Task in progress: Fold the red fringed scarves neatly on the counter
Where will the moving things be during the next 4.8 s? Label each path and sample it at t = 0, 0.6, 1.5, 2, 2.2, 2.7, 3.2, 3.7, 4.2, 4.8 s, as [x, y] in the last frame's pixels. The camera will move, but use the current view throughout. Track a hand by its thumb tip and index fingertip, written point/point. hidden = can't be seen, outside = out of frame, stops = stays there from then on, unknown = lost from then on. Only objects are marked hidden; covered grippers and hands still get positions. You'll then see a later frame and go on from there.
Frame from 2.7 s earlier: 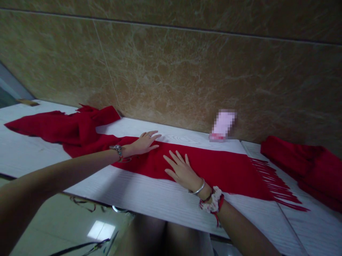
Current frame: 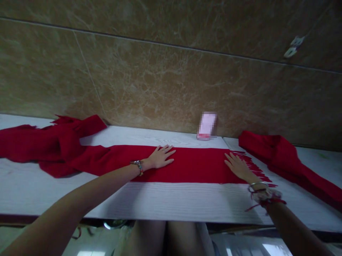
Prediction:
red fringed scarf: [150, 169] [144, 166] [150, 166] [155, 160] [165, 155] [187, 159] [190, 172] [186, 168] [173, 160] [177, 158]
left hand: [173, 161]/[175, 152] [150, 151]/[154, 145] [165, 150]/[167, 148] [169, 143]/[170, 141] [178, 135]/[180, 132] [208, 133]/[215, 130] [215, 151]/[210, 151] [223, 143]/[222, 144] [232, 152]/[230, 149] [215, 184]/[218, 172]
right hand: [225, 161]/[224, 155] [161, 178]/[153, 173] [165, 180]/[163, 178] [173, 173]/[170, 171] [186, 169]/[182, 165] [237, 168]/[227, 163] [239, 182]/[231, 179] [246, 183]/[235, 178] [255, 182]/[240, 173] [246, 179]/[234, 174]

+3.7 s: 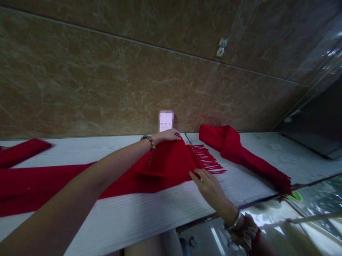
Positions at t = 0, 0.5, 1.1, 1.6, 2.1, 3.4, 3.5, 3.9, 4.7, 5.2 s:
red fringed scarf: [142, 176] [131, 169] [132, 166] [127, 167] [130, 167] [128, 172] [126, 170] [124, 173] stops
left hand: [180, 140]/[180, 141] [191, 146]/[190, 144] [172, 185]/[177, 171] [161, 175]/[169, 175] [169, 176]/[178, 173] [183, 185]/[186, 173] [176, 169]/[178, 161] [161, 146]/[163, 147] [175, 166]/[174, 153] [175, 167]/[174, 153]
right hand: [197, 177]/[189, 174] [209, 172]/[197, 166] [202, 171]/[193, 168] [204, 173]/[194, 170] [207, 172]/[196, 167] [186, 149]/[183, 144] [189, 148]/[186, 142] [191, 146]/[191, 142] [192, 148]/[190, 144] [201, 157]/[195, 151]

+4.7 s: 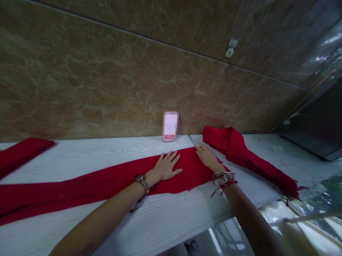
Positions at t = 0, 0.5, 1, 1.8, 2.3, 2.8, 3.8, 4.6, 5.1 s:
left hand: [182, 170]/[179, 156] [181, 171]/[179, 156] [187, 184]/[185, 165] [186, 184]/[185, 164] unknown
right hand: [197, 151]/[194, 146] [207, 160]/[200, 154] [207, 169]/[206, 160] [206, 162]/[204, 152] [206, 158]/[202, 151] [203, 159]/[199, 152] [186, 156]/[181, 150] [190, 158]/[189, 152] [185, 162]/[185, 157]

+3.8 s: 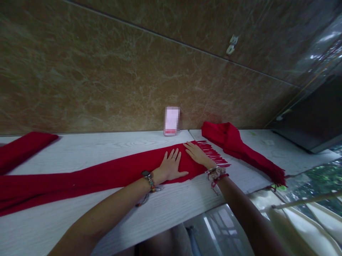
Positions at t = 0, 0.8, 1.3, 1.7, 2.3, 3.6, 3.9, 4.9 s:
right hand: [187, 150]/[182, 144] [191, 151]/[190, 146] [186, 155]/[185, 150] unknown

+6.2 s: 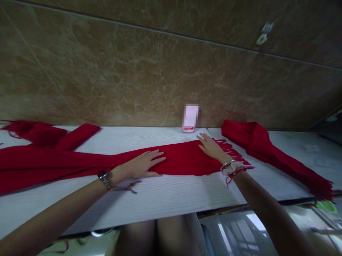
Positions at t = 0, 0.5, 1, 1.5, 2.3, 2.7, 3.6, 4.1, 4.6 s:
red fringed scarf: [134, 158] [141, 156] [141, 156] [143, 154] [141, 155] [141, 156] [126, 164] [123, 151] [120, 165]
left hand: [159, 174]/[166, 159] [155, 157]/[159, 153] [156, 157]/[160, 154] [146, 151]/[155, 148] [154, 157]/[159, 155] [161, 162]/[160, 156] [62, 173]/[76, 167] [85, 159]/[107, 151] [66, 176]/[81, 180]
right hand: [198, 145]/[194, 138] [178, 166]/[171, 157] [181, 159]/[174, 154] [182, 155]/[175, 153] [180, 159]/[175, 157] [180, 157]/[173, 153] [184, 164]/[174, 153] [183, 157]/[178, 148] [185, 162]/[178, 150]

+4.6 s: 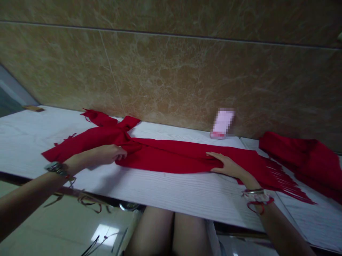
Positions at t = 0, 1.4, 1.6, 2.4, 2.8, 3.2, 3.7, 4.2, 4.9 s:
red fringed scarf: [152, 155] [160, 151] [160, 151] [162, 149] stops
left hand: [116, 154]/[124, 160] [137, 153]/[143, 158] [137, 153]/[142, 157] [156, 158]/[164, 161] [158, 156]/[165, 158] [164, 165]/[173, 165] [189, 168]/[191, 163] [188, 166]/[190, 167] [178, 164]/[185, 166]
right hand: [211, 167]/[205, 154] [214, 174]/[206, 171] [215, 174]/[206, 172] [215, 178]/[208, 174] [222, 176]/[209, 171] [217, 178]/[209, 174] [219, 170]/[212, 168] [229, 174]/[217, 168] [231, 180]/[218, 173]

